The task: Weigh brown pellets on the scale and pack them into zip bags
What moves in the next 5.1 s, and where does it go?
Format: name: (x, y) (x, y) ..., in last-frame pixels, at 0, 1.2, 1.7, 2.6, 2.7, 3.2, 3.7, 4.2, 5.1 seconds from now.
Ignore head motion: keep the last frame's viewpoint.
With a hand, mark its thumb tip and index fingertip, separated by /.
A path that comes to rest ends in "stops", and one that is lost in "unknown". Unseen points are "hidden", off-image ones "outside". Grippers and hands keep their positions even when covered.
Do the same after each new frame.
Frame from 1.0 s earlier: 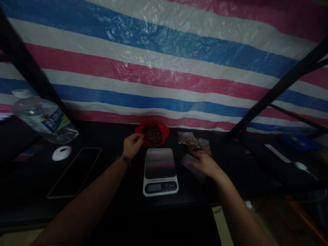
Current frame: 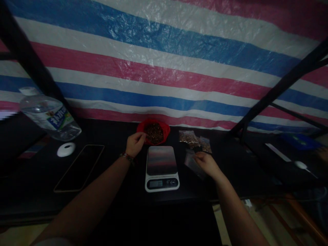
clear zip bag: (193, 161) (158, 131) (157, 147) (160, 149) (160, 145) (155, 143) (153, 150) (155, 138) (154, 148)
left hand: (145, 135)/(148, 137) (151, 137)/(152, 141) (157, 144)/(158, 144) (157, 147)/(156, 151) (156, 147)/(155, 151) (159, 148)/(159, 149) (158, 153)/(162, 140) (148, 138)/(147, 126) (156, 154)/(160, 138)
right hand: (195, 157)/(194, 162) (165, 143)/(160, 138) (159, 147)/(156, 144) (164, 143)/(163, 146) (165, 142)/(163, 142) (160, 146)/(157, 144) (157, 150)/(155, 150) (158, 146)/(158, 137) (157, 148)/(154, 144)

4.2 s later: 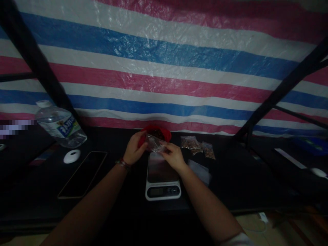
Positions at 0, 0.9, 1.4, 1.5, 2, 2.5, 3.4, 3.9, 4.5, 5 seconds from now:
clear zip bag: (155, 143) (154, 154) (140, 155) (140, 159) (140, 164) stops
small clear measuring cup: hidden hidden (171, 141) (172, 141) (160, 142) (162, 144) (156, 141) (156, 139) (158, 139) (170, 143)
left hand: (148, 143)/(147, 132) (157, 160)/(160, 144) (141, 165)/(146, 155) (140, 169)/(146, 156) (148, 148)/(147, 134) (152, 150)/(150, 136) (146, 145)/(149, 135) (146, 144)/(147, 135) (145, 146)/(146, 140) (147, 141)/(149, 137)
right hand: (159, 152)/(158, 143) (158, 154)/(155, 150) (168, 143)/(172, 136) (169, 142)/(173, 138) (158, 145)/(159, 138) (164, 146)/(160, 144) (155, 147)/(150, 144) (155, 144)/(153, 138) (157, 142)/(157, 136) (167, 147)/(167, 140)

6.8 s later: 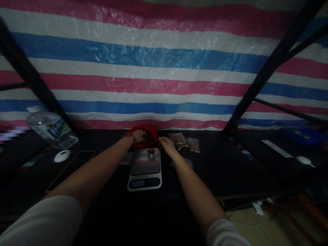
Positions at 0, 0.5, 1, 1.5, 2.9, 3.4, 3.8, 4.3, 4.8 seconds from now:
left hand: (145, 141)/(147, 139) (145, 139)/(147, 138) (153, 151)/(154, 151) (151, 154)/(153, 154) (141, 164)/(143, 165) (150, 165)/(155, 164) (153, 166)/(158, 163) (147, 164)/(149, 166) (135, 145)/(139, 145)
right hand: (159, 138)/(157, 141) (150, 156)/(149, 148) (150, 157)/(149, 151) (151, 157)/(150, 152) (156, 159)/(155, 160) (152, 157)/(151, 147) (152, 155)/(149, 149) (151, 156)/(148, 148) (157, 144)/(155, 141)

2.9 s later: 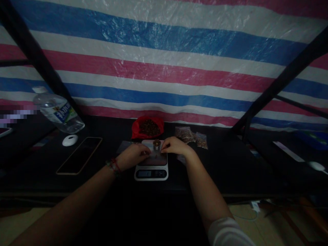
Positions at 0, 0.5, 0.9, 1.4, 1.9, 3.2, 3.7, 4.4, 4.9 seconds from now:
left hand: (148, 155)/(150, 156) (158, 157)/(162, 156) (160, 158)/(165, 156) (155, 155)/(156, 158) (142, 136)/(146, 135) (154, 132)/(154, 127) (156, 132)/(157, 129) (155, 131)/(156, 130) (152, 129)/(154, 128)
right hand: (163, 152)/(162, 152) (159, 149)/(158, 139) (159, 147)/(156, 140) (158, 148)/(155, 140) (165, 136)/(163, 133) (168, 129)/(167, 134) stops

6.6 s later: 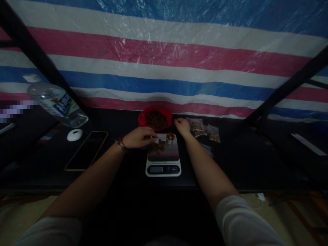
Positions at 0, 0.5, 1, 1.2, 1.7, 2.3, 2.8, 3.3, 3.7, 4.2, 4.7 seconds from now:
left hand: (156, 139)/(157, 139) (152, 150)/(156, 145) (156, 149)/(160, 145) (157, 149)/(161, 146) (155, 146)/(157, 146) (157, 127)/(160, 128) (156, 142)/(165, 142) (157, 144)/(164, 142) (159, 144)/(161, 143) (155, 120)/(158, 117) (159, 147)/(163, 146)

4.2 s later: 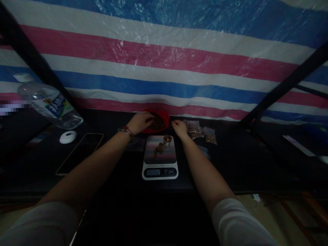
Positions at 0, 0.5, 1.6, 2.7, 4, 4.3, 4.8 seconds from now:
clear zip bag: (136, 145) hidden (140, 145) (151, 135) (154, 135) stops
small clear measuring cup: (167, 141) (167, 141) (167, 141) (168, 139) (164, 133) (162, 133) (165, 133)
left hand: (152, 122)/(155, 119) (156, 149)/(160, 148) (140, 155)/(147, 138) (153, 143)/(155, 130) (158, 142)/(157, 128) (159, 143)/(158, 129) (157, 140)/(156, 127)
right hand: (172, 122)/(173, 127) (172, 122)/(172, 127) (172, 122)/(173, 127) (169, 150)/(165, 133) (163, 139)/(161, 132) (162, 138)/(162, 123) (165, 138)/(161, 124)

